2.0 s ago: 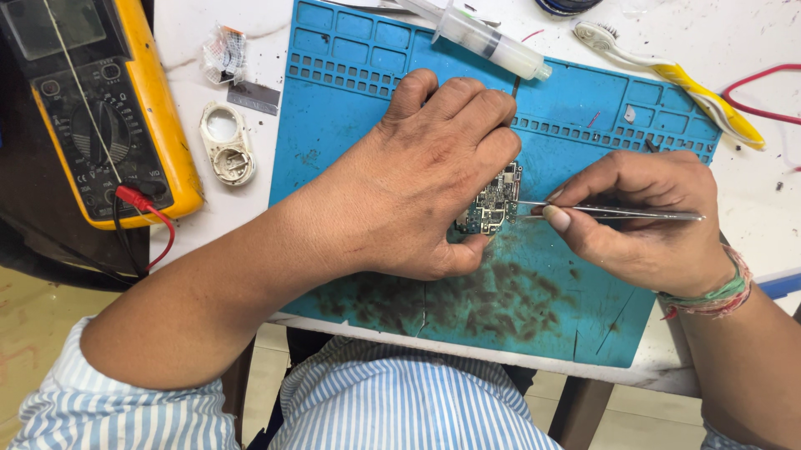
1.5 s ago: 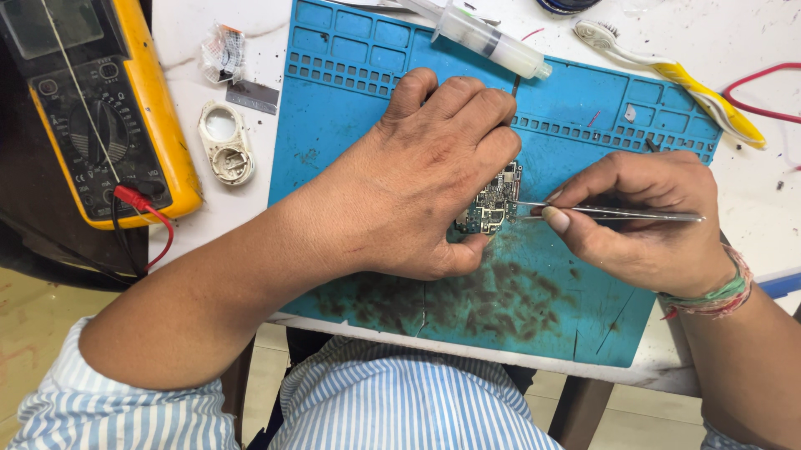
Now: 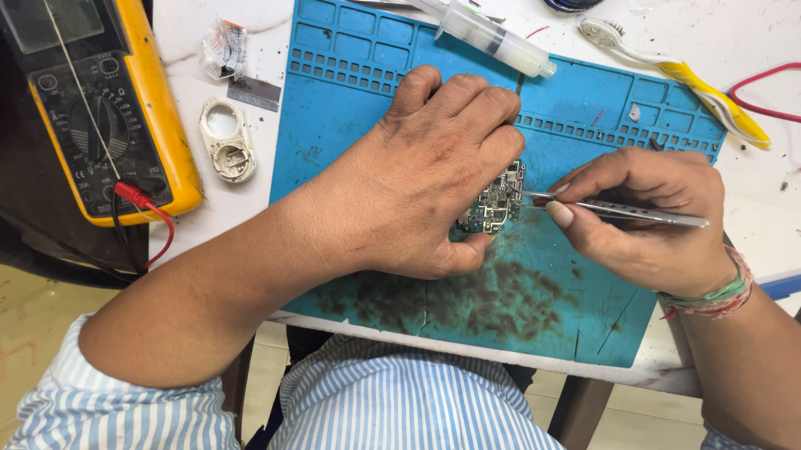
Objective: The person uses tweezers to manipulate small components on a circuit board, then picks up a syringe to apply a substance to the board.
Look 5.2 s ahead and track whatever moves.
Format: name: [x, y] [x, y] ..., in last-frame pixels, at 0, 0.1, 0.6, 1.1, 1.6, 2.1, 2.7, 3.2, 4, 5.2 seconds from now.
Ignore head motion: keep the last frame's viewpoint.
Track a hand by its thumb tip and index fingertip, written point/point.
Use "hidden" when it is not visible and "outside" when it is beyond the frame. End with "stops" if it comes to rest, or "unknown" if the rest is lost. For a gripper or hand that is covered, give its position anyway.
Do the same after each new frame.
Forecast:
left hand: [479, 245]/[505, 145] [480, 246]/[504, 148] [478, 249]/[504, 144] [478, 248]/[505, 145] [479, 247]/[504, 147] [478, 247]/[503, 144] [472, 237]/[480, 129] [461, 241]/[500, 144] [466, 239]/[496, 149] [468, 238]/[501, 148]

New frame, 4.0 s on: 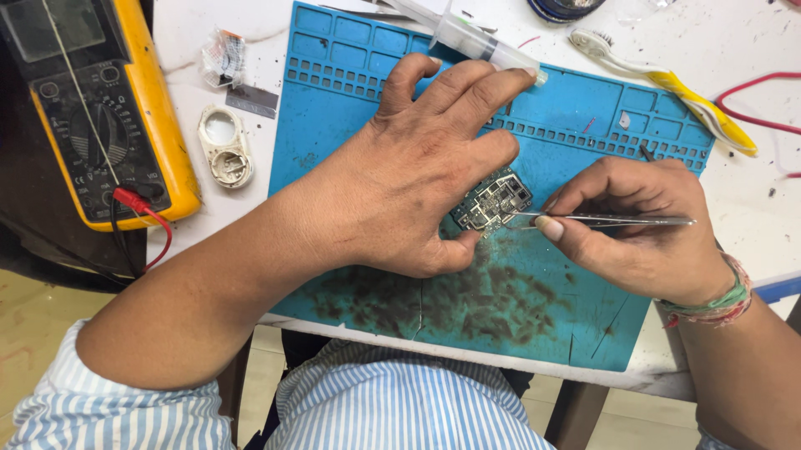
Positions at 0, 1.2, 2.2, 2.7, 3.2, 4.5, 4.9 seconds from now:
left hand: [465, 245]/[494, 157] [466, 244]/[498, 156] [466, 243]/[494, 157] [465, 244]/[496, 157] [464, 244]/[495, 159] [464, 243]/[497, 159] [463, 239]/[517, 160]

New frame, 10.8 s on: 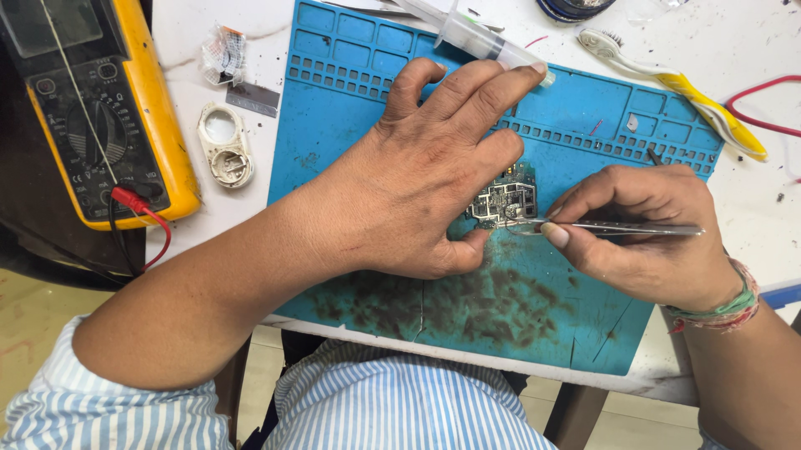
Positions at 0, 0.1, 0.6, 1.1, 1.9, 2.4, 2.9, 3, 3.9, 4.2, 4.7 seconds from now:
small circuit board: [502, 199] [501, 199] [500, 199] [500, 199] [500, 199] [490, 206] [490, 215] stops
metal tweezers: [609, 228] [609, 226] [608, 228] [609, 228] [644, 222] [632, 217] [635, 213] [638, 213] [614, 216] [613, 217] [607, 219]
left hand: [476, 241]/[495, 154] [475, 240]/[494, 153] [476, 241]/[493, 155] [477, 241]/[492, 156] [470, 250]/[498, 155] [473, 250]/[485, 165] [464, 265]/[493, 170] [460, 265]/[496, 174] [461, 252]/[484, 176] [461, 253]/[482, 181] [467, 251]/[481, 182]
right hand: [560, 234]/[565, 228] [561, 233]/[564, 226] [560, 237]/[563, 230] [560, 234]/[564, 227] [586, 218]/[594, 217] [585, 212]/[595, 214] [582, 197]/[594, 193] [583, 196]/[594, 193] [563, 214]/[569, 202] [561, 217]/[567, 202] [557, 219]/[565, 204]

